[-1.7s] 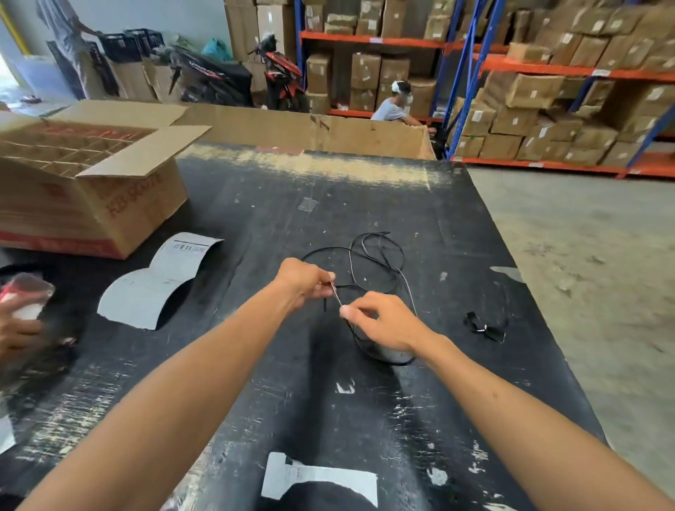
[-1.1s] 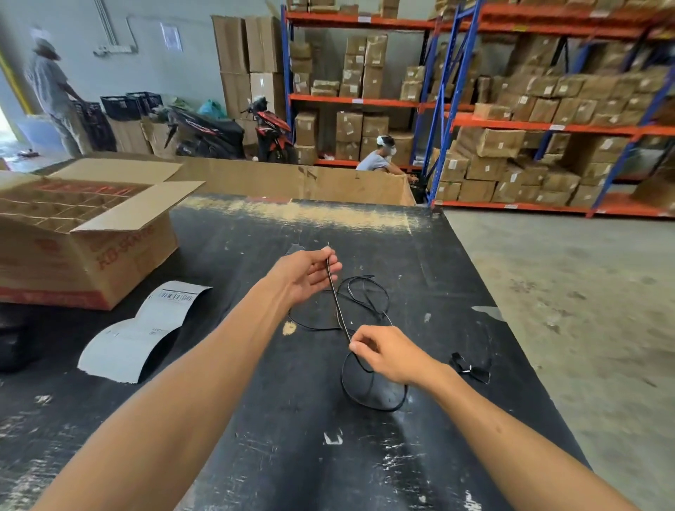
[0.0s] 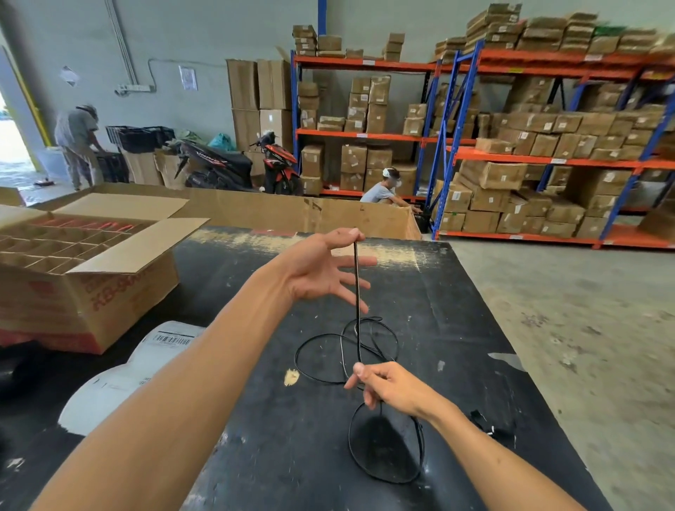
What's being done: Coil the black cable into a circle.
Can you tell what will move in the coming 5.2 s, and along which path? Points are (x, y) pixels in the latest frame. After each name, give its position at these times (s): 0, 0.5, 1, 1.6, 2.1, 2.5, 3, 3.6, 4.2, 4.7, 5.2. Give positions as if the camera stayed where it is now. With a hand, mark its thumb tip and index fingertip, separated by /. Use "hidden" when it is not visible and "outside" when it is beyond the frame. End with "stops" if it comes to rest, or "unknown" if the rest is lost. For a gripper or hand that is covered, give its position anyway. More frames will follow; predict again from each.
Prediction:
black cable: (361, 358) (385, 361) (373, 366) (373, 365) (355, 334) (368, 351) (383, 360) (368, 337) (375, 347) (369, 350) (371, 327)
left hand: (363, 244)/(366, 250) (354, 334)/(357, 342) (331, 292)/(340, 292) (348, 264)/(359, 267) (324, 198)/(336, 198) (358, 250)/(372, 259) (349, 280)/(359, 288) (344, 215)/(355, 218) (369, 309)/(380, 319) (348, 264)/(360, 266) (370, 256)/(384, 263)
right hand: (353, 363)/(346, 389) (361, 284)/(384, 304) (357, 283)/(364, 305) (354, 303)/(357, 323) (348, 339)/(342, 343) (378, 289)/(384, 318) (358, 248)/(364, 265) (371, 337)/(360, 346) (362, 273)/(379, 280) (358, 296)/(351, 313) (374, 327)/(373, 349)

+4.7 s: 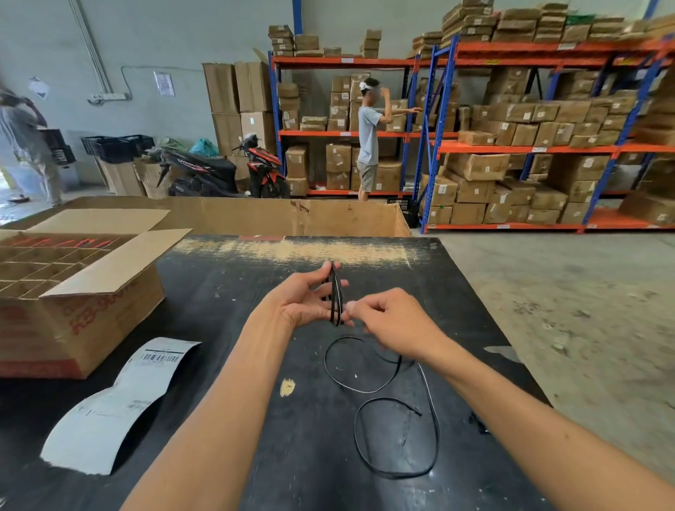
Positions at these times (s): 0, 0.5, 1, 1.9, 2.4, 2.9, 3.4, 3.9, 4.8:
black cable: (364, 358) (364, 334) (370, 350) (365, 320) (364, 349) (346, 320) (365, 309) (358, 351) (371, 300)
left hand: (337, 269)/(349, 271) (359, 261)/(374, 268) (368, 313)/(380, 323) (363, 252)/(378, 260) (375, 317)/(384, 326) (346, 272)/(355, 277) (368, 255)/(382, 264) (367, 320)/(375, 329) (377, 254)/(393, 264)
right hand: (350, 303)/(344, 321) (368, 333)/(369, 355) (365, 279)/(376, 278) (368, 332)/(359, 334) (375, 278)/(396, 275) (358, 325)/(342, 314) (372, 336)/(372, 352) (366, 281)/(376, 279) (367, 326)/(364, 338)

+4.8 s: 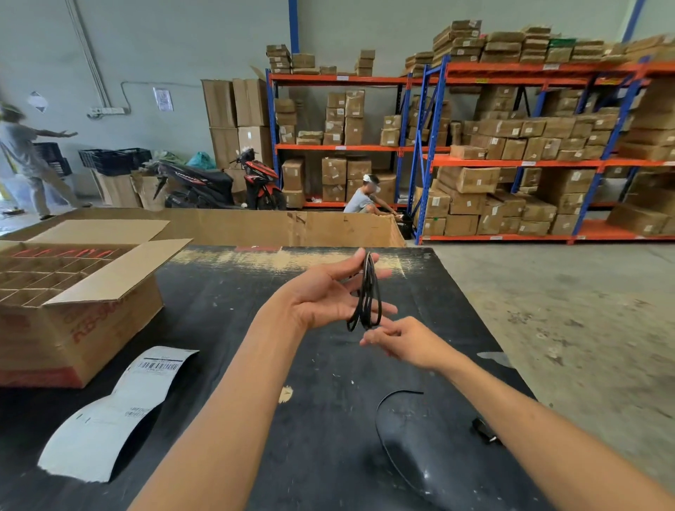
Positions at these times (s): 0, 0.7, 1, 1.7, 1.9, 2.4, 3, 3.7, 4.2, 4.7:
black cable: (366, 303) (348, 331) (338, 317) (351, 305) (341, 295) (354, 349) (340, 319) (369, 309) (361, 287) (368, 324)
left hand: (372, 259)/(387, 269) (347, 298)/(359, 304) (338, 292)/(353, 294) (347, 269)/(360, 274) (336, 260)/(349, 264) (370, 320)/(382, 333) (342, 289)/(350, 298) (377, 278)/(398, 284) (359, 254)/(381, 255) (378, 295)/(398, 303)
right hand: (363, 329)/(360, 341) (367, 265)/(374, 278) (388, 278)/(384, 289) (365, 324)/(364, 346) (361, 339)/(359, 359) (374, 313)/(377, 310) (352, 313)/(350, 323) (385, 325)/(394, 340) (362, 381)/(374, 385) (376, 304)/(386, 308)

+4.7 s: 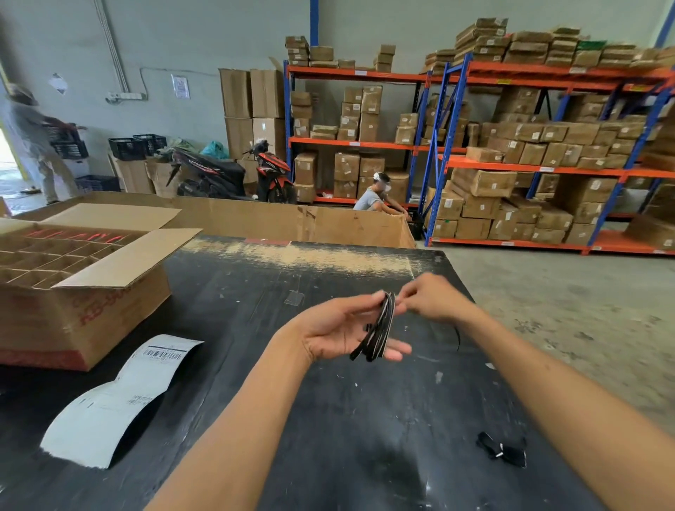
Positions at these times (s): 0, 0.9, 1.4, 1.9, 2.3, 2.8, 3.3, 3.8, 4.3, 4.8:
black cable: (377, 329) (356, 298) (379, 316) (370, 330) (362, 319) (363, 319) (365, 328) (369, 327) (373, 336) (380, 338)
left hand: (390, 300)/(410, 310) (352, 265)/(371, 273) (392, 286)/(414, 297) (378, 303)/(386, 312) (367, 285)/(375, 291) (351, 294)/(359, 298) (353, 270)/(355, 305) (353, 280)/(357, 303) (354, 316)/(348, 289) (366, 306)/(364, 283)
right hand: (385, 307)/(396, 312) (375, 324)/(372, 337) (386, 318)/(389, 330) (385, 289)/(379, 306) (372, 299)/(366, 291) (380, 291)/(378, 282) (370, 297)/(360, 290) (370, 297)/(362, 288) (372, 306)/(364, 293) (382, 303)/(376, 295)

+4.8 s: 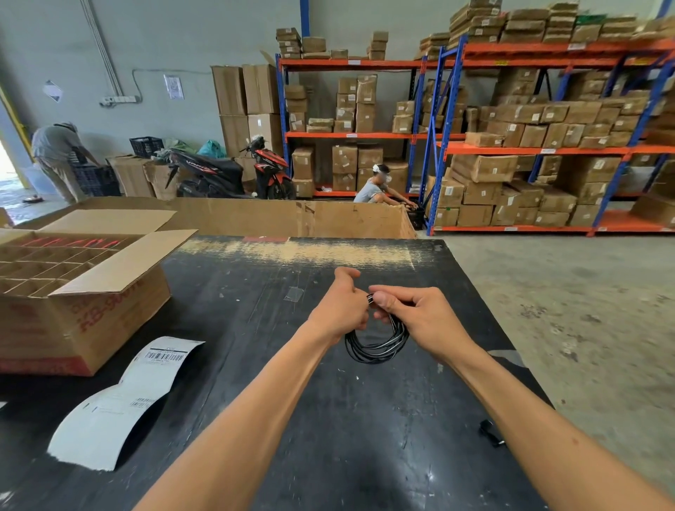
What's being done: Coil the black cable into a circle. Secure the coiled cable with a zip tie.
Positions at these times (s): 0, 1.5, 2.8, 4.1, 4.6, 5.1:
black cable: (377, 331) (402, 329) (440, 385) (431, 360) (437, 353) (447, 354)
black tie strap with metal buckle: (514, 443) (514, 443) hidden (464, 341) (472, 342) (475, 332)
left hand: (361, 299)/(359, 276) (390, 306)/(389, 298) (428, 358)/(431, 359) (423, 336)/(424, 336) (429, 327)/(431, 327) (442, 326)/(444, 324)
right hand: (376, 296)/(370, 288) (407, 302)/(403, 290) (484, 435)/(478, 412) (450, 331)/(447, 331) (462, 336)/(458, 336) (462, 331)/(458, 329)

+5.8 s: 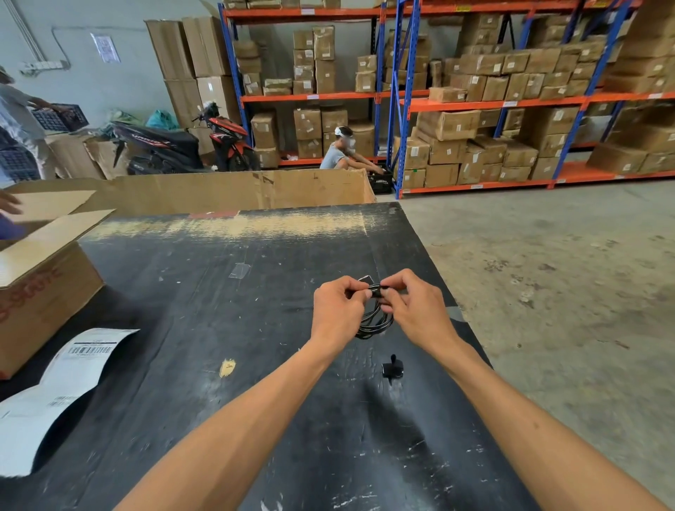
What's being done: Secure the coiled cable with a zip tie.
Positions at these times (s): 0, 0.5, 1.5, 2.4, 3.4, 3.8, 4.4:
black cable: (371, 314) (377, 322) (367, 326) (375, 296) (381, 301) (385, 305) (383, 311)
black tie strap with metal buckle: (374, 289) (384, 299) (381, 305) (404, 305) (387, 331) (399, 334) (389, 337)
left hand: (366, 292)/(371, 291) (374, 306)/(378, 303) (378, 303)/(374, 305) (369, 299)/(367, 282) (372, 278)/(378, 272) (382, 289)/(376, 283) (372, 291)/(374, 288)
right hand: (388, 289)/(384, 287) (388, 296)/(388, 294) (380, 296)/(377, 299) (393, 290)/(392, 294) (391, 280)/(382, 272) (391, 282)/(388, 279) (389, 289)/(386, 286)

